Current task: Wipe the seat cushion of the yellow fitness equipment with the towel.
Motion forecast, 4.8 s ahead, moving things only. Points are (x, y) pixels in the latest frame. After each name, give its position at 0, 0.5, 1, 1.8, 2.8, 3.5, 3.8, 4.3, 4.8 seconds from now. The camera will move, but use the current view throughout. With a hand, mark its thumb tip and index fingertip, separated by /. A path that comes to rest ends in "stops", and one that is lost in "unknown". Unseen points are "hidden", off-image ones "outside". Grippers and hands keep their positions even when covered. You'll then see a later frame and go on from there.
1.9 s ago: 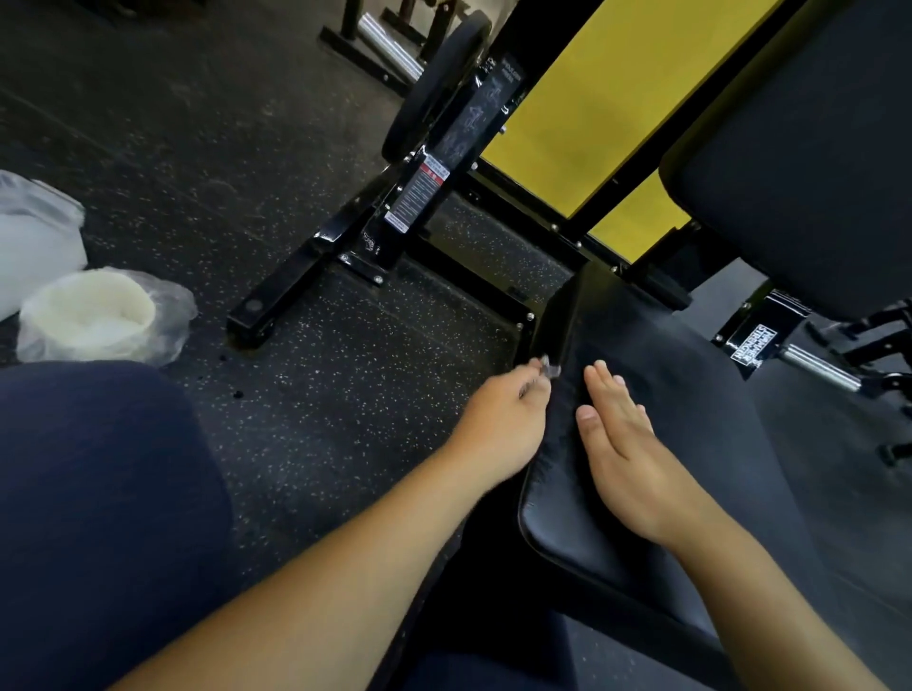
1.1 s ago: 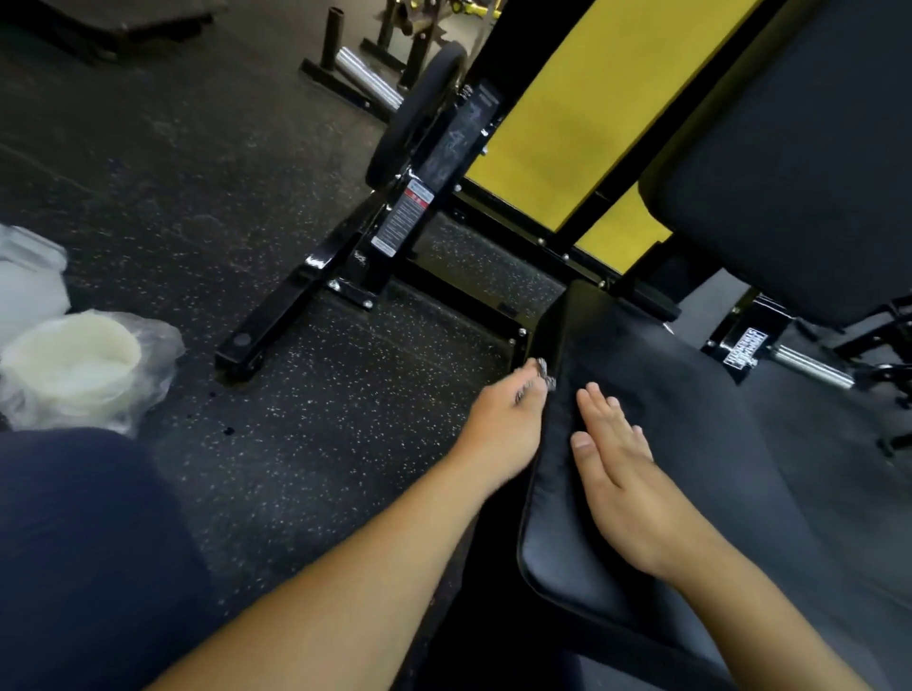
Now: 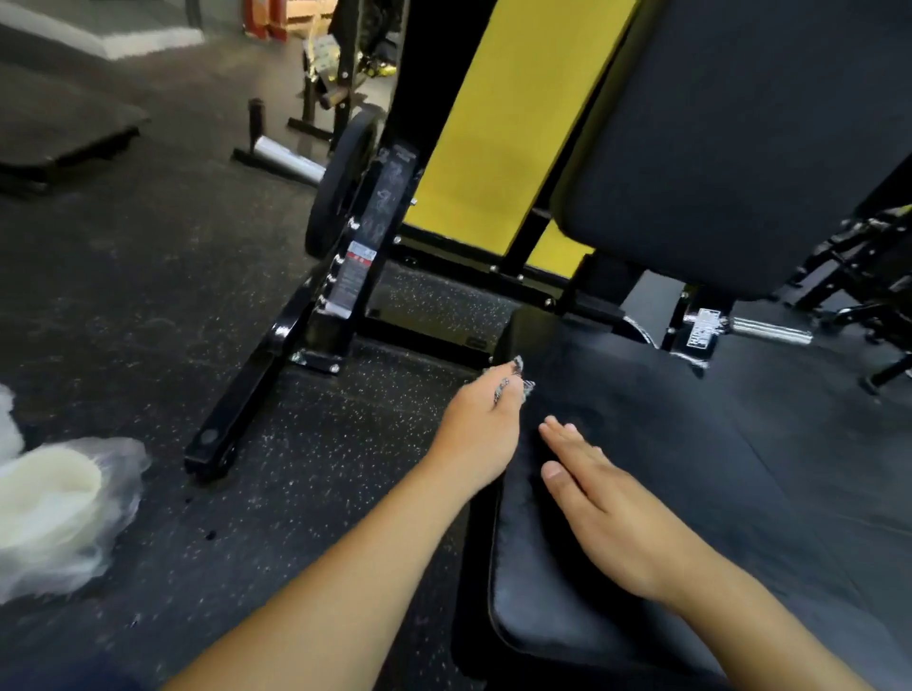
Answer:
small teal towel: (514, 380) (621, 399) (603, 424) (754, 383) (735, 384) (680, 424) (664, 416) (646, 414) (705, 438)
left hand: (517, 377)/(526, 361) (665, 322)/(658, 341) (604, 427)/(603, 401) (754, 378)/(738, 359) (652, 341)/(649, 344) (604, 390)/(604, 388) (610, 348)/(608, 351) (596, 370)/(585, 358) (762, 387)/(726, 387)
right hand: (550, 466)/(542, 417) (670, 408)/(667, 377) (643, 424)/(626, 419) (792, 340)/(769, 336) (888, 324)/(866, 325) (775, 490)/(769, 492) (751, 426)/(747, 430) (744, 426)/(744, 424) (773, 443)/(763, 430)

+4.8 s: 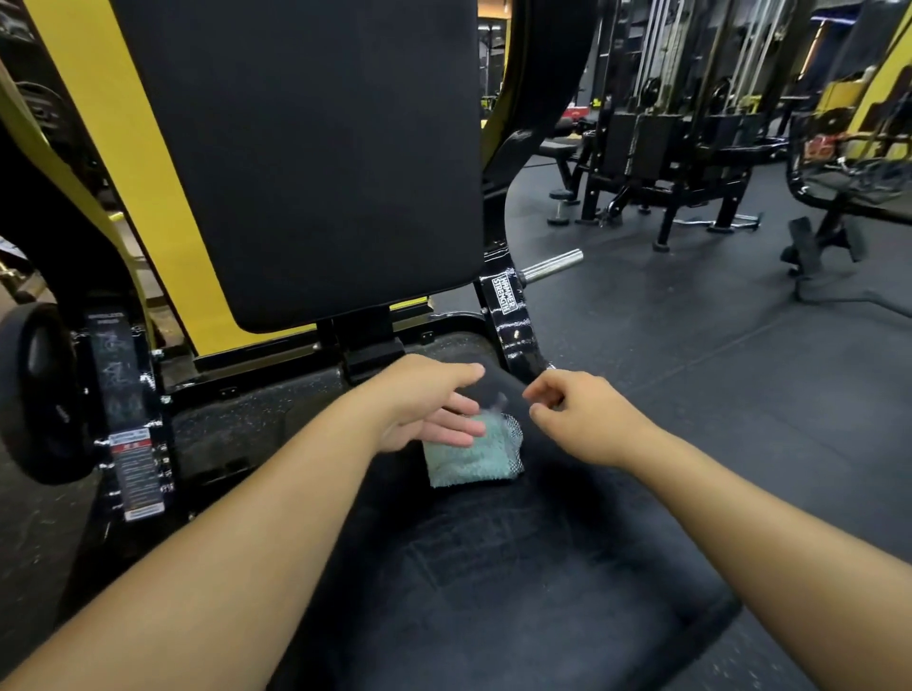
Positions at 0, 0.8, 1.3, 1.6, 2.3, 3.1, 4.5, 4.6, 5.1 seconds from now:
small teal towel: (476, 450) (469, 450) (460, 466) (443, 470) (585, 492) (717, 621) (764, 564) (755, 573) (619, 671)
left hand: (484, 376)/(470, 387) (426, 432)/(430, 426) (370, 465)/(398, 475) (343, 482)/(374, 488) (502, 469)/(529, 465) (634, 590)/(671, 543) (642, 589)/(677, 545) (639, 592)/(673, 546) (641, 596)/(677, 553)
right hand: (537, 407)/(525, 400) (502, 435)/(490, 421) (466, 462)/(433, 435) (461, 483)/(425, 454) (624, 549)/(577, 459) (706, 659)/(738, 600) (762, 606)/(804, 556) (753, 615)/(794, 561) outside/(661, 675)

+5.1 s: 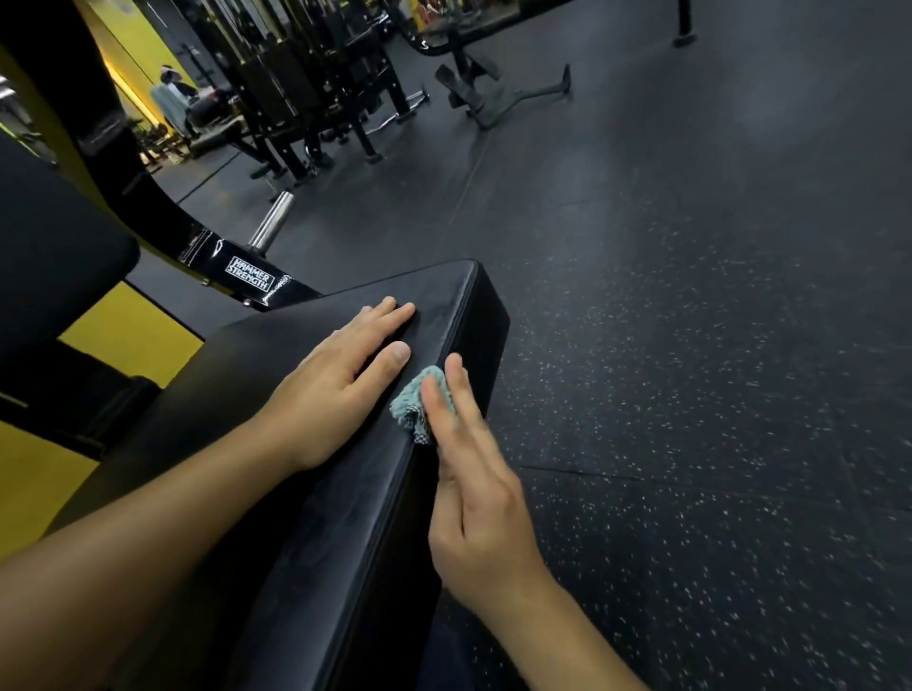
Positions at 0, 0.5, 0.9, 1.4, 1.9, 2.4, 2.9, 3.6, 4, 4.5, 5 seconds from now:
small teal towel: (419, 403) (452, 296) (431, 445) (479, 309) (431, 446) (458, 361) (378, 525) (425, 414) outside (390, 516) (398, 499)
left hand: (402, 346)/(412, 300) (400, 348)/(411, 303) (401, 350)/(413, 304) (398, 347)/(408, 303) (382, 394)/(397, 340) (363, 441)/(390, 379) stops
right hand: (453, 457)/(434, 374) (484, 336)/(466, 271) (444, 502)/(445, 419) (485, 333)/(492, 285) (430, 483)/(454, 420) (464, 376)/(472, 323) (398, 576)/(386, 504) (437, 445)/(444, 384) outside/(338, 672) (396, 558)/(415, 476) (411, 528)/(425, 455)

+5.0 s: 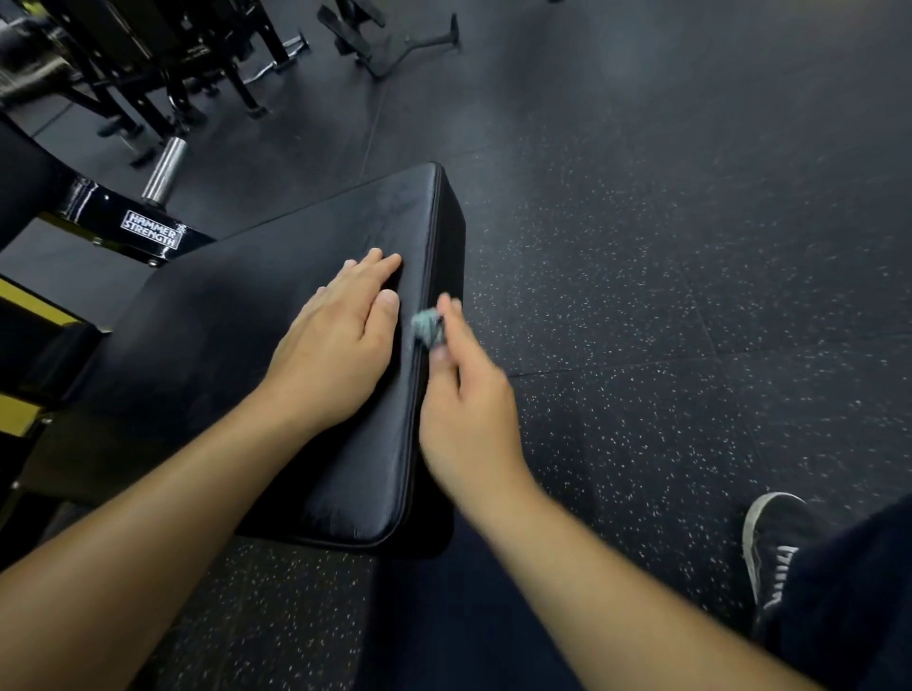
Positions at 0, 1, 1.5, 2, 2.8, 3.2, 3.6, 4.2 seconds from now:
small teal towel: (428, 328) (441, 240) (441, 307) (447, 174) (356, 172) outside hidden hidden
left hand: (385, 292)/(394, 251) (383, 288)/(395, 245) (381, 292)/(396, 248) (386, 285)/(401, 242) (305, 126)/(249, 113) outside unknown
right hand: (444, 343)/(443, 293) (451, 257)/(449, 216) (450, 328)/(446, 280) (453, 185)/(449, 158) (402, 162)/(329, 137) outside unknown

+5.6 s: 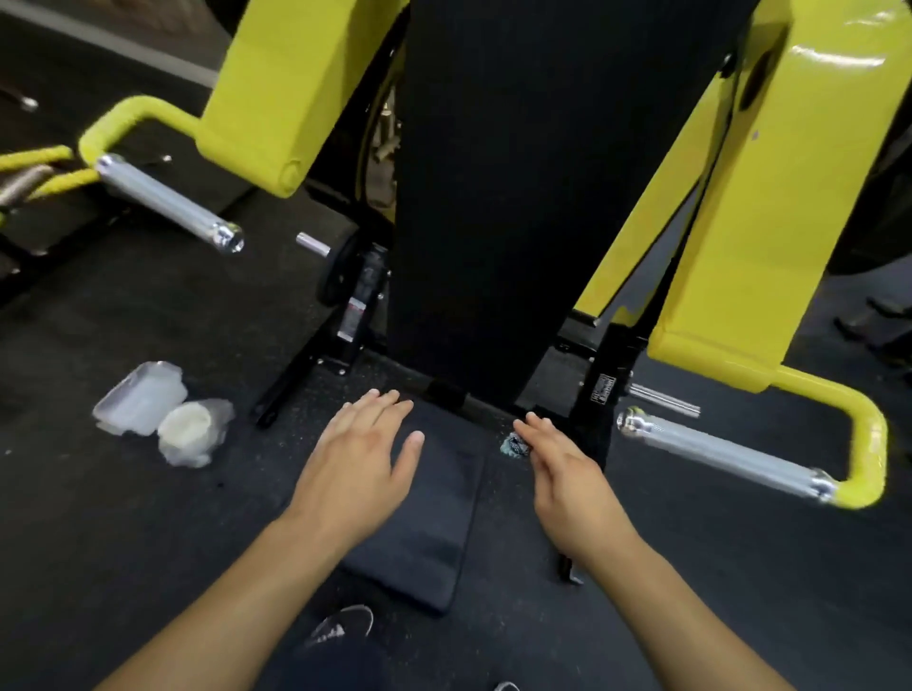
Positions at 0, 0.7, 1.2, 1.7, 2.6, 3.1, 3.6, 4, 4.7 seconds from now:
small teal towel: (514, 446) (534, 502) (493, 502) (481, 479) (494, 426) (484, 486) (488, 455) (478, 498) (481, 497)
left hand: (416, 435)/(407, 402) (455, 544)/(436, 506) (440, 516)/(432, 490) (464, 487)/(460, 462) (480, 491)/(480, 466) (480, 491)/(478, 466) (477, 486)/(478, 465) (479, 488)/(478, 466) (472, 484)/(476, 464)
right hand: (538, 457)/(517, 423) (551, 509)/(533, 481) (502, 506)/(494, 483) (486, 486)/(485, 467) (498, 433)/(497, 417) (483, 492)/(490, 475) (489, 463)/(493, 446) (479, 505)/(486, 484) (481, 505)/(489, 487)

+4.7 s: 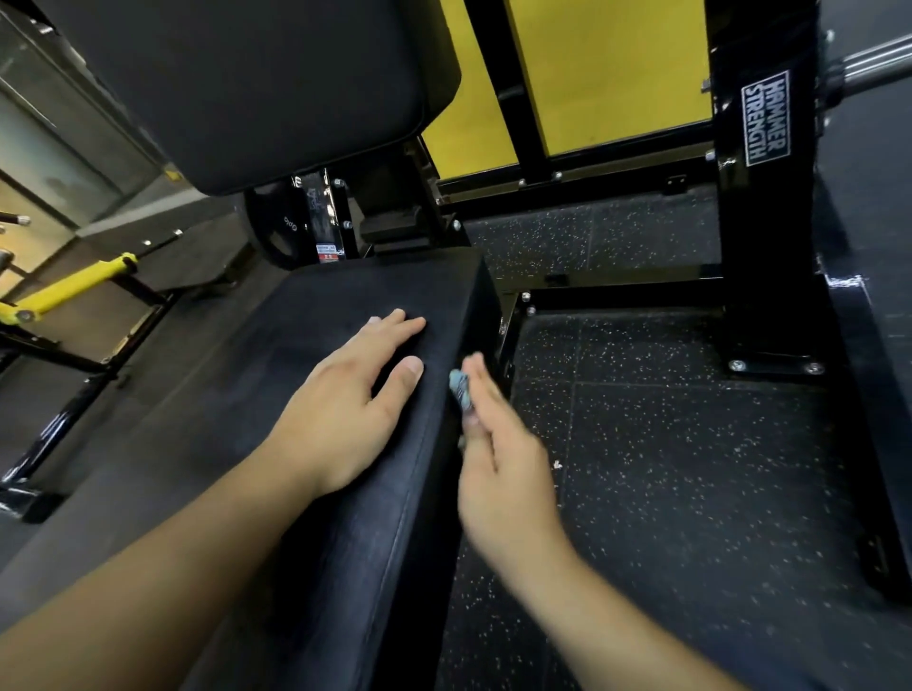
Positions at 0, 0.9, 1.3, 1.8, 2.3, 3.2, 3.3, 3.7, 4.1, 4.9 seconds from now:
small teal towel: (460, 389) (466, 366) (426, 513) (463, 355) (421, 536) outside (380, 652) (425, 483) outside (408, 543)
left hand: (414, 360)/(422, 314) (407, 356)/(421, 314) (380, 363)/(385, 333) (375, 431)/(391, 382) (372, 432)/(388, 385) (311, 536)/(329, 467) (305, 537)/(324, 472) (301, 529)/(326, 471) (294, 536)/(322, 478) (307, 546)/(324, 471)
right hand: (474, 415)/(468, 353) (475, 391)/(472, 339) (445, 528)/(431, 458) (475, 375)/(474, 323) (441, 557)/(426, 475) outside/(389, 646) (405, 681)/(398, 575) (441, 521)/(441, 443) outside (433, 576)/(418, 493)

